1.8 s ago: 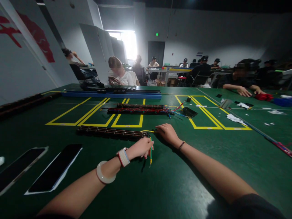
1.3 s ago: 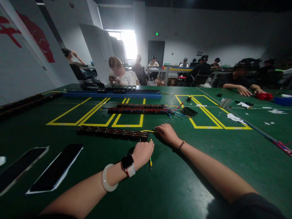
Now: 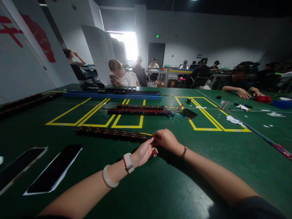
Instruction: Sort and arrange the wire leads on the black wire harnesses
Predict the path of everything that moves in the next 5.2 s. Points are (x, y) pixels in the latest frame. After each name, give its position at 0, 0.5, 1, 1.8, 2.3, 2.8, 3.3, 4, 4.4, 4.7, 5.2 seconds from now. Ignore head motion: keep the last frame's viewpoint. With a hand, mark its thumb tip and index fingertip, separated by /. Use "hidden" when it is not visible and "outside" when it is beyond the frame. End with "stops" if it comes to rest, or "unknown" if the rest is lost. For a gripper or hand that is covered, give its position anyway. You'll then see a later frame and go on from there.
left hand: (154, 138)/(158, 143) (154, 138)/(153, 142) (153, 138)/(156, 142) (155, 140)/(156, 146) (154, 146)/(151, 148) (163, 151)/(159, 157) (157, 141)/(158, 149) (152, 136)/(157, 141) (152, 137)/(154, 142) (151, 138)/(154, 142) (156, 142)/(157, 143)
right hand: (155, 138)/(154, 139) (153, 142)/(155, 143) (158, 140)/(159, 141) (157, 137)/(153, 134) (157, 137)/(153, 134) (150, 144)/(150, 131) (154, 139)/(153, 137) (154, 140)/(154, 140) (154, 145)/(152, 142) (154, 142)/(157, 141) (158, 136)/(157, 136)

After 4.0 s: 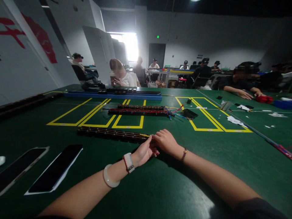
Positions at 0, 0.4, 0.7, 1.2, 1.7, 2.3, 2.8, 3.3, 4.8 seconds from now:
left hand: (152, 136)/(158, 141) (152, 137)/(155, 142) (151, 138)/(155, 142) (156, 142)/(158, 144) (155, 141)/(158, 145) (155, 141)/(157, 146) (153, 147)/(150, 149) (167, 159)/(162, 163) (152, 137)/(155, 143)
right hand: (154, 141)/(154, 140) (154, 145)/(152, 142) (154, 143)/(157, 141) (158, 136)/(158, 136) (157, 139)/(155, 137) (157, 139)/(153, 135) (156, 137)/(152, 133) (150, 144)/(149, 132) (154, 143)/(153, 140)

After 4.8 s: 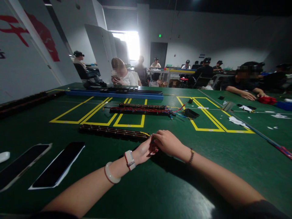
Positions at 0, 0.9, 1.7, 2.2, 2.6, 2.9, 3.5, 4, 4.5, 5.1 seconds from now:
left hand: (153, 136)/(156, 142) (159, 141)/(160, 145) (155, 144)/(151, 149) (161, 148)/(155, 152) (166, 152)/(161, 156) (161, 142)/(160, 149) (153, 135)/(157, 141) (155, 137)/(157, 140) (158, 142)/(160, 143) (156, 138)/(157, 145)
right hand: (155, 142)/(154, 139) (158, 138)/(153, 133) (157, 137)/(152, 132) (156, 136)/(152, 131) (152, 144)/(151, 132) (155, 138)/(153, 138) (155, 141)/(152, 138) (154, 144)/(158, 140) (160, 134)/(155, 130) (157, 137)/(153, 133)

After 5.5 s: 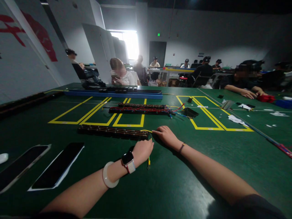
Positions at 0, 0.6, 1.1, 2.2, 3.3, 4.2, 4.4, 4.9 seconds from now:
left hand: (154, 143)/(150, 147) (163, 145)/(160, 154) (155, 136)/(160, 142) (154, 136)/(158, 140) (153, 140)/(151, 144) (159, 141)/(159, 148) (156, 139)/(159, 142) (153, 134)/(155, 139)
right hand: (157, 135)/(152, 132) (154, 140)/(152, 132) (155, 136)/(155, 135) (157, 138)/(156, 138) (157, 135)/(152, 131) (155, 136)/(154, 135) (155, 135)/(153, 134) (154, 142)/(152, 140)

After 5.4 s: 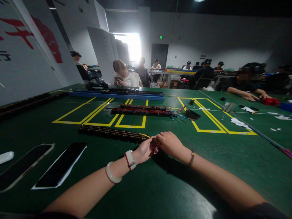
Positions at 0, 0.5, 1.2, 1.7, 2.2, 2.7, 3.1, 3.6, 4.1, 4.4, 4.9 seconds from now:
left hand: (154, 137)/(157, 142) (160, 142)/(160, 144) (156, 141)/(154, 147) (159, 147)/(155, 148) (162, 143)/(160, 152) (157, 137)/(161, 141) (154, 135)/(157, 142) (154, 136)/(159, 141) (157, 140)/(159, 143) (157, 137)/(158, 142) (155, 143)/(151, 148)
right hand: (157, 143)/(158, 141) (159, 138)/(154, 133) (158, 137)/(154, 133) (156, 136)/(153, 131) (157, 138)/(154, 134) (158, 137)/(155, 135) (156, 144)/(153, 140) (158, 142)/(157, 141) (158, 138)/(153, 134) (158, 138)/(153, 134) (158, 136)/(154, 132)

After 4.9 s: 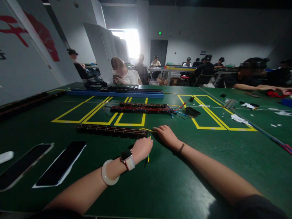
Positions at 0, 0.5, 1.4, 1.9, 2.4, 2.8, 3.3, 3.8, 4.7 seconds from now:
black wire harness with yellow and green leads: (113, 131) (113, 131) (137, 115) (138, 114) (138, 114) (138, 114) (138, 113) (143, 117) (200, 136)
bundle of black wire harnesses with red and blue leads: (141, 108) (141, 108) (141, 108) (141, 108) (137, 107) (137, 107) (137, 107) (142, 112) (203, 128)
left hand: (154, 141)/(150, 146) (167, 159)/(163, 162) (166, 166)/(160, 165) (166, 165)/(160, 164) (164, 168)/(159, 164) (164, 167)/(160, 164) (164, 167)/(161, 164) (166, 166)/(160, 164) (166, 166)/(160, 164)
right hand: (157, 133)/(154, 129) (149, 138)/(147, 128) (160, 120)/(161, 114) (156, 114)/(156, 106) (148, 116)/(148, 108) (148, 115)/(148, 108) (147, 115)/(148, 107) (150, 121)/(153, 114) (202, 137)/(213, 133)

